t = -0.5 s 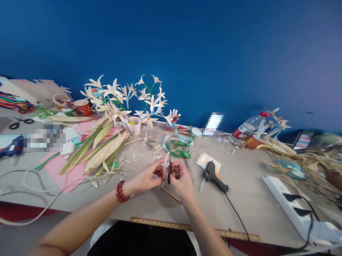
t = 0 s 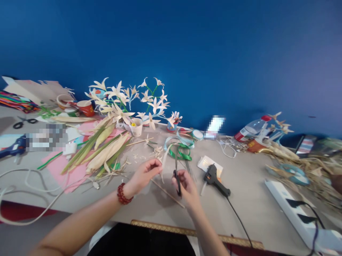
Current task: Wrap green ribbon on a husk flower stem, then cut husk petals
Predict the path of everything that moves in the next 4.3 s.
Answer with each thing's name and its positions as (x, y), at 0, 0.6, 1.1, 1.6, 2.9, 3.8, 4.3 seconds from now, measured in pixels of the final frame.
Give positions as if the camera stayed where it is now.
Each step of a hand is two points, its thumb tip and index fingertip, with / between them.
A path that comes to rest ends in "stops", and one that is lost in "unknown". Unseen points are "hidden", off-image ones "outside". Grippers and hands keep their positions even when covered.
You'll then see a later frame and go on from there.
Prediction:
black-handled scissors: (177, 176) (168, 185) (168, 184) (169, 186) (183, 170) (171, 186) (171, 187)
pale corn husk petal: (165, 159) (164, 163) (164, 162) (165, 162) (164, 171) (161, 165) (161, 164)
left hand: (163, 166)/(161, 169) (163, 167)/(162, 171) (163, 167)/(161, 171) (163, 168)/(162, 173) (167, 174)/(166, 175) (163, 167)/(164, 170) (162, 167)/(162, 171)
right hand: (172, 177)/(176, 178) (166, 189)/(170, 191) (163, 189)/(170, 191) (166, 190)/(172, 193) (171, 176)/(178, 172) (169, 191)/(172, 191) (168, 192)/(173, 192)

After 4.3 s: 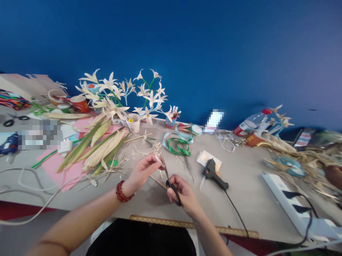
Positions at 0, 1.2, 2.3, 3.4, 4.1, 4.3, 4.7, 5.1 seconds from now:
black-handled scissors: (170, 183) (175, 175) (177, 176) (169, 179) stops
pale corn husk petal: (159, 161) (161, 164) (158, 169) (161, 167) (160, 160) (160, 160) (162, 163) (162, 163)
thin wooden stick: (162, 186) (162, 186) (162, 186) (162, 186) (157, 183) (161, 176) (154, 156) (154, 157)
left hand: (160, 163)/(160, 167) (161, 166)/(159, 167) (161, 169)/(155, 169) (163, 174)/(160, 173) (157, 160)/(156, 161) (157, 161)/(156, 162) (160, 163)/(158, 166) (160, 164)/(158, 166)
right hand: (167, 188)/(172, 188) (170, 180)/(178, 180) (182, 182)/(186, 180) (161, 169)/(165, 172) (166, 185)/(165, 186) (170, 175)/(167, 176) (167, 163)/(167, 170) (162, 165)/(162, 174)

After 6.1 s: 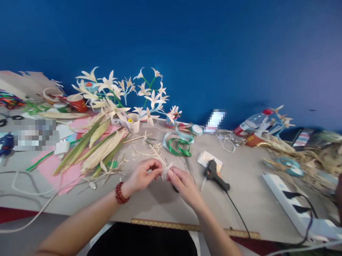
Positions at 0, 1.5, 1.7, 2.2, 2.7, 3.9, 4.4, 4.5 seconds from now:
thin wooden stick: hidden (179, 157) (177, 155) (166, 159) (164, 162) (168, 173) (171, 160) (172, 160)

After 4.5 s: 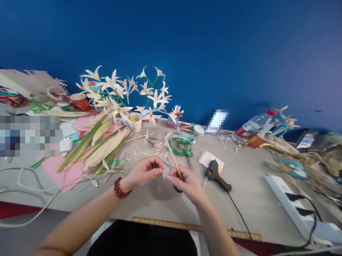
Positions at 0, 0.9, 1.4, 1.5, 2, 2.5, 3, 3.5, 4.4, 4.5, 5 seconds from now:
pale corn husk petal: (165, 174) (160, 164) (166, 172) (167, 171) (158, 162) (159, 167) (161, 168) (160, 166) (162, 169) stops
thin wooden stick: (174, 159) (163, 164) (169, 156) (172, 156) (160, 177) (165, 175) stops
left hand: (163, 170)/(163, 169) (159, 163)/(157, 166) (166, 175)/(164, 177) (166, 173)/(164, 175) (157, 161)/(155, 163) (160, 164)/(161, 169) (159, 166)/(159, 169) (154, 162)/(156, 160) (159, 165)/(158, 169) (155, 162)/(155, 166) (160, 165)/(160, 170)
right hand: (168, 177)/(171, 179) (168, 174)/(167, 180) (164, 169)/(169, 173) (166, 167)/(170, 171) (164, 179)/(164, 180) (166, 167)/(161, 167) (164, 167)/(163, 169) (170, 165)/(169, 168) (167, 165)/(167, 170) (171, 164)/(171, 167) (165, 165)/(164, 168)

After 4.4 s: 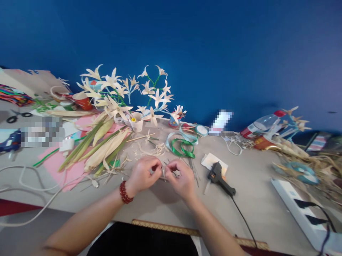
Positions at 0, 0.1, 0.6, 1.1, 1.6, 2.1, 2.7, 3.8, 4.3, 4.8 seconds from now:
left hand: (160, 167)/(159, 171) (156, 164)/(156, 167) (161, 167)/(161, 172) (159, 167)/(159, 173) (160, 168)/(158, 174) (159, 167)/(158, 174) (159, 167)/(158, 174) (160, 172)/(160, 177) (164, 167)/(163, 170) (164, 173)/(163, 175)
right hand: (168, 168)/(168, 172) (173, 166)/(172, 170) (166, 167)/(165, 171) (174, 165)/(172, 162) (177, 163)/(175, 164) (176, 163)/(174, 163) (169, 168)/(167, 167) (166, 174)/(162, 172) (168, 162)/(167, 167) (166, 173)/(168, 173)

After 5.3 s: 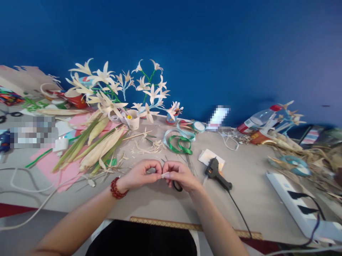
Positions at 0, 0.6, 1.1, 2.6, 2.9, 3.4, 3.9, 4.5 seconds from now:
pale corn husk petal: (165, 175) (163, 174) (163, 172) (164, 167) (165, 166) (163, 167) stops
left hand: (162, 175)/(159, 177) (162, 176)/(159, 177) (162, 174)/(159, 175) (160, 167)/(161, 168) (161, 167)/(159, 171) (160, 168)/(158, 170) (161, 170)/(158, 172) (162, 169)/(160, 172)
right hand: (164, 176)/(165, 176) (171, 169)/(169, 169) (171, 166)/(171, 167) (167, 163)/(170, 165) (163, 169)/(164, 169) (174, 163)/(175, 164) (174, 162)/(176, 164) (162, 166)/(165, 169)

